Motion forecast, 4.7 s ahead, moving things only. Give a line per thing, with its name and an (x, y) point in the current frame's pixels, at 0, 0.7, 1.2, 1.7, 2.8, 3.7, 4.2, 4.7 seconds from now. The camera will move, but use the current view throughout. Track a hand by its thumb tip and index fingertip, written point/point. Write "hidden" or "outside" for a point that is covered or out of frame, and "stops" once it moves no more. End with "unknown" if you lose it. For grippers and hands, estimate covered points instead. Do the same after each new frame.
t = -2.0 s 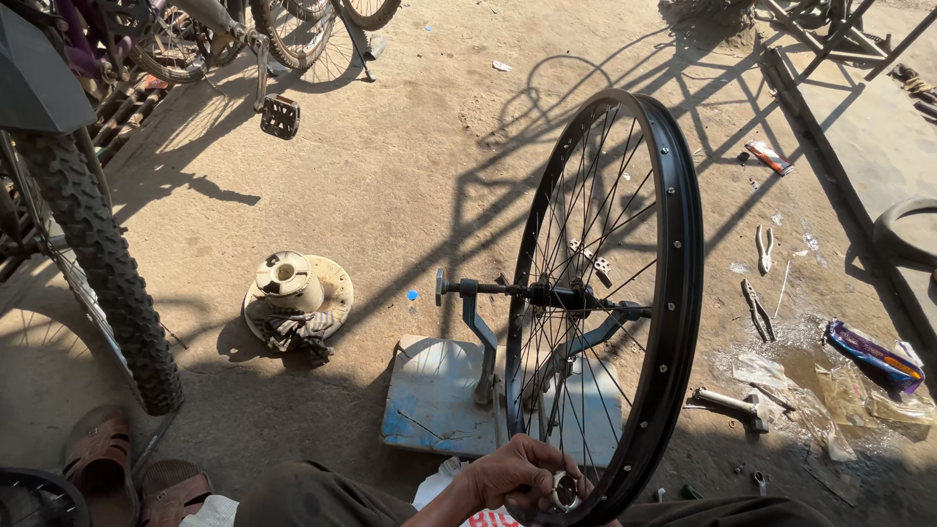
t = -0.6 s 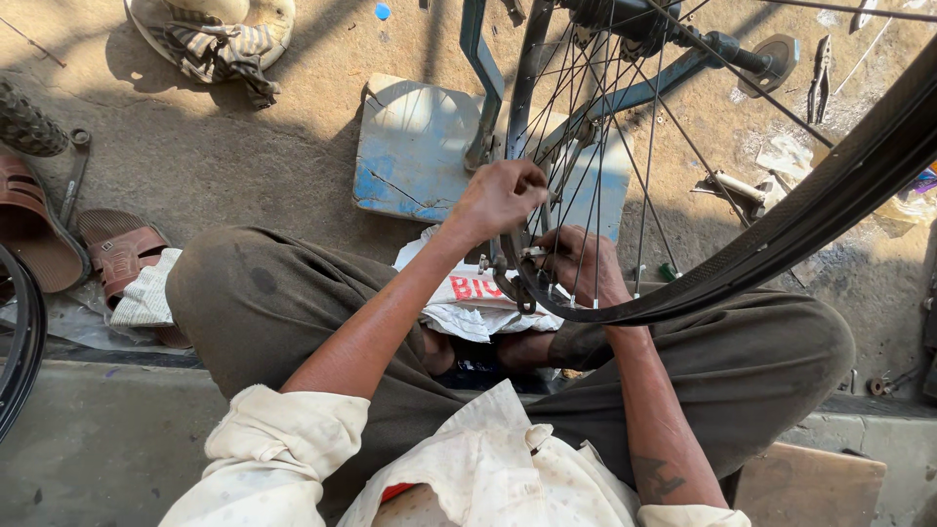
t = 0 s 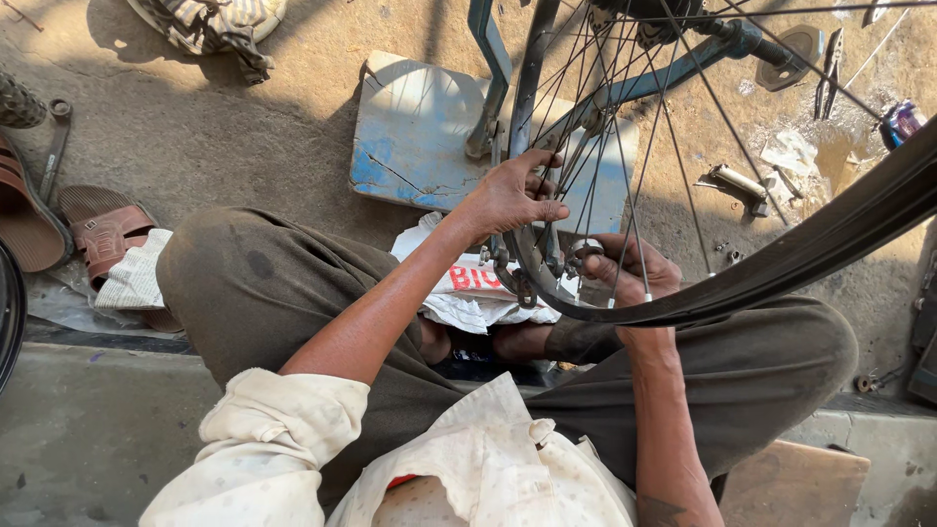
black spoked bicycle wheel: (688, 132) (690, 141) (691, 138) (692, 136) (687, 125) (692, 122) (697, 107) (700, 113)
round metal spoke wrench: (584, 253) (539, 243) (538, 261) hidden (578, 247) (542, 249) (547, 252) hidden
left hand: (568, 214)/(560, 162) (567, 200)/(550, 155) (555, 252)/(548, 242) (554, 236)/(541, 201) (597, 201)/(574, 199) (550, 239)/(553, 238) (551, 265)/(555, 248) (555, 254)/(534, 229)
right hand: (589, 260)/(594, 238) (545, 241)/(550, 228) (548, 256)/(556, 233) (544, 251)/(548, 228) (592, 237)/(596, 223) (553, 247)/(557, 241) (562, 253)/(562, 235) (556, 256)/(555, 232)

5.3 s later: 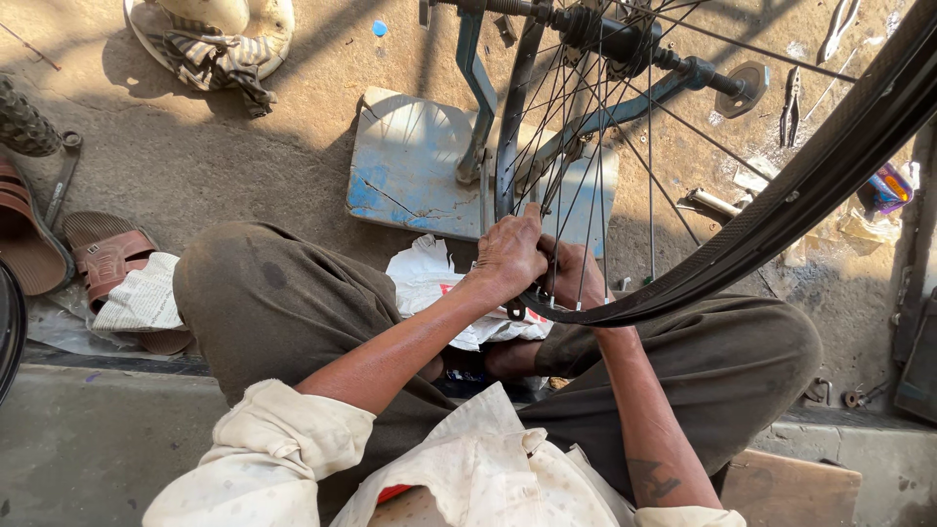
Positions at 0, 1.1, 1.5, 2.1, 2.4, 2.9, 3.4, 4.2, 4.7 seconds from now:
black spoked bicycle wheel: (674, 135) (668, 179) (664, 180) (666, 184) (666, 184) (672, 180) (673, 180) (673, 194) (673, 194)
left hand: (535, 257)/(529, 225) (550, 233)/(525, 196) (538, 154)/(511, 139) (480, 212)/(465, 211) (472, 213)/(479, 226) (437, 196)/(459, 210) (478, 217)/(487, 232) (435, 190)/(464, 204) (400, 165)/(442, 174)
right hand: (530, 268)/(528, 252) (612, 306)/(612, 289) (605, 302)/(602, 284) (604, 298)/(603, 280) (624, 295)/(608, 280) (763, 286)/(727, 285) (606, 327)/(611, 299) (569, 320)/(586, 294) (565, 318)/(580, 293)

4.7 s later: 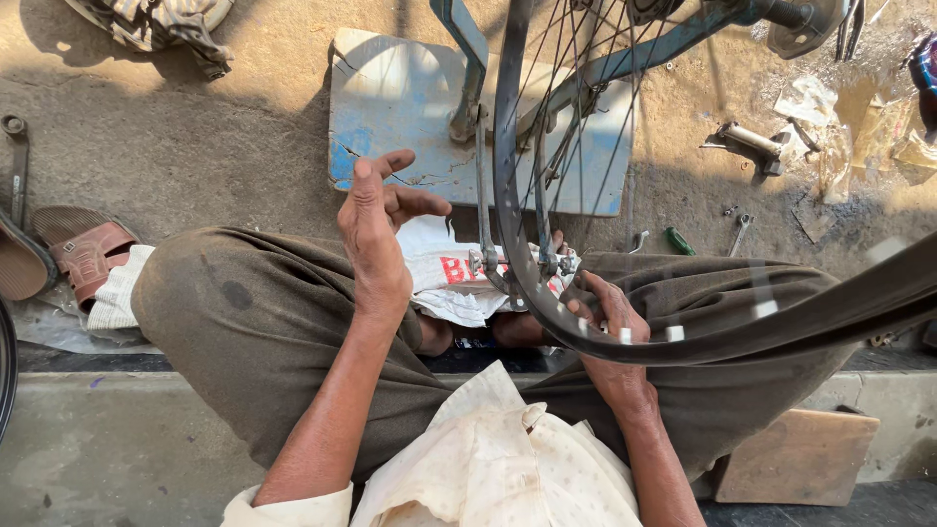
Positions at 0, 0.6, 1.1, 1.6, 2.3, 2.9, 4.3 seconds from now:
black spoked bicycle wheel: (695, 155) (691, 143) (695, 132) (695, 127) (689, 134) (685, 133) (676, 144)
round metal spoke wrench: hidden (592, 294) (601, 263) (598, 262) (567, 256) (604, 245) (561, 275)
left hand: (363, 163)/(419, 159) (546, 149)/(525, 169) (582, 197)/(539, 141) (556, 225)/(543, 181) (590, 233)/(558, 189) (589, 216)/(555, 194) (565, 252)/(570, 257)
right hand: (569, 303)/(585, 274) (601, 288)/(601, 267) (616, 268)/(624, 244) (606, 274)/(617, 247) (586, 255)/(591, 230) (615, 255)/(621, 231) (581, 270)/(584, 250)

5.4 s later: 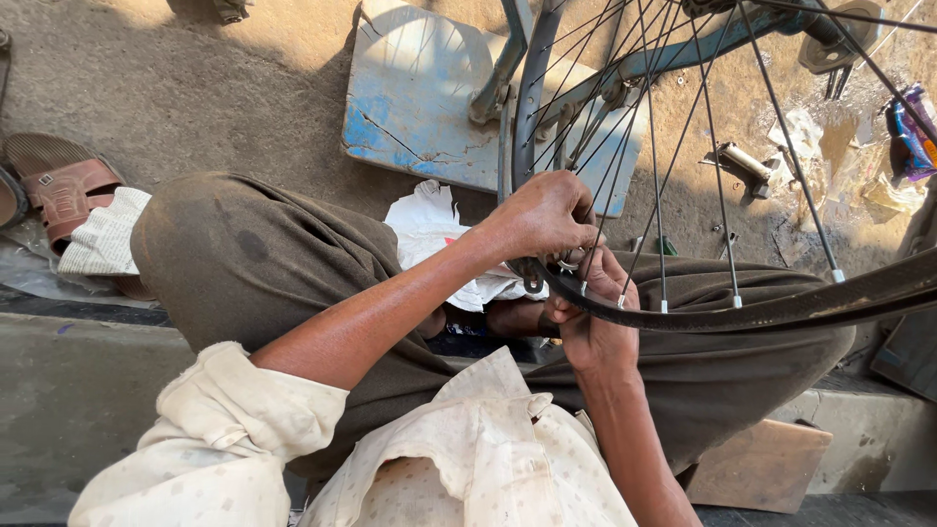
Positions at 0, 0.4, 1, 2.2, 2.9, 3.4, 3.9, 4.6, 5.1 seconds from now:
black spoked bicycle wheel: (709, 141) (724, 137) (716, 132) (715, 133) (716, 131) (728, 122) (722, 128) (732, 119) (725, 125)
round metal spoke wrench: (567, 261) (577, 248) hidden (571, 247) (560, 241) (567, 245) (564, 250) (561, 257) (555, 252)
left hand: (592, 240)/(579, 234) (578, 256)/(593, 243) (595, 233)/(564, 223) (628, 221)/(580, 203) (605, 160)/(581, 207) (581, 227)/(586, 223) (575, 247)/(565, 225) (574, 248)/(569, 234) (575, 249)/(572, 249)
right hand: (601, 251)/(579, 243) (597, 260)/(581, 236) (579, 256)/(582, 228) (581, 240)/(588, 226) (578, 249)/(573, 228) (588, 244)/(567, 239) (581, 264)/(570, 235) (589, 267)/(580, 236) (586, 242)/(565, 232)

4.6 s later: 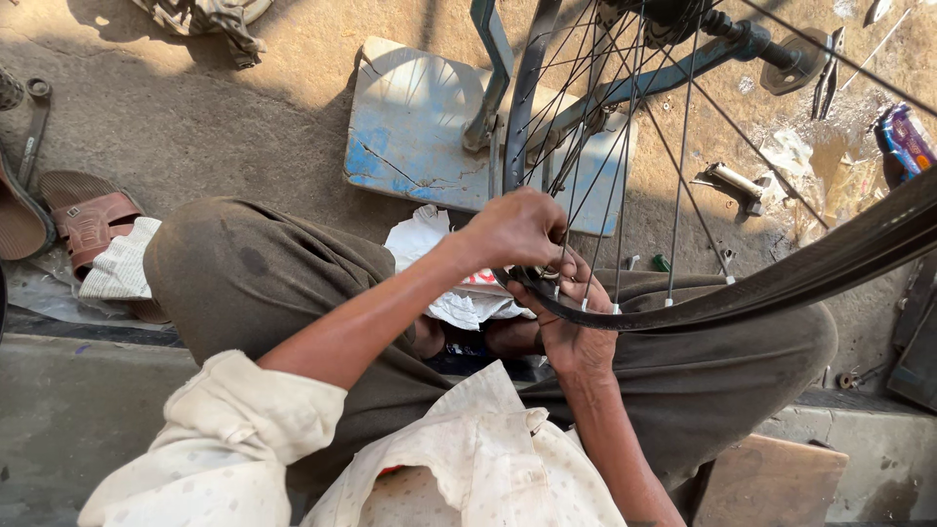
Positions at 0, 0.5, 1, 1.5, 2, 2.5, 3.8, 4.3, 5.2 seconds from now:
round metal spoke wrench: (545, 271) (539, 266) (554, 266) (564, 261) (550, 258) (536, 239) (542, 267) (546, 267) hidden
left hand: (557, 262)/(553, 250) (557, 263)/(555, 264) (584, 222)/(561, 184) (601, 246)/(579, 195) (601, 243)/(573, 172) (562, 186)/(561, 184) (556, 263)/(552, 253) (555, 254)/(572, 241) (551, 252)/(536, 229)
right hand: (570, 279)/(562, 251) (567, 256)/(549, 248) (568, 266)/(564, 247) (574, 252)/(574, 240) (559, 254)/(562, 244) (541, 254)/(553, 229) (567, 278)/(554, 249) (568, 254)/(552, 244) (548, 267)/(551, 234)

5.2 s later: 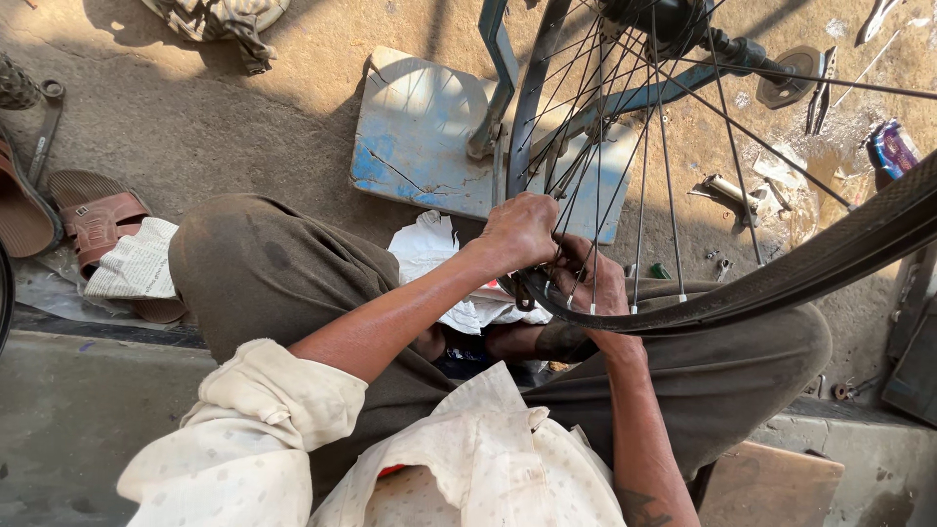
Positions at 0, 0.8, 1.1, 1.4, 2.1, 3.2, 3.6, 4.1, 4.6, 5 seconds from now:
black spoked bicycle wheel: (693, 138) (695, 133) (699, 134) (696, 134) (699, 141) (689, 157) stops
round metal spoke wrench: hidden (555, 247) (549, 254) (547, 251) (553, 250) (622, 255) (615, 257) (608, 258) (589, 256) (578, 254)
left hand: (555, 256)/(540, 234) (555, 248)/(543, 242) (538, 267)/(558, 253) (536, 254)/(559, 242) (552, 259)/(536, 233) (606, 218)/(563, 160) (607, 216)/(570, 172) (556, 114)/(551, 127) (584, 167)/(567, 176) (567, 165)/(547, 175)
right hand: (553, 270)/(556, 239) (556, 252)/(556, 227) (548, 264)/(565, 229) (569, 263)/(586, 229) (554, 274)/(557, 233) (630, 261)/(644, 245) (623, 264)/(637, 247) (613, 264)/(628, 248) (598, 274)/(611, 249) (590, 267)/(602, 244)

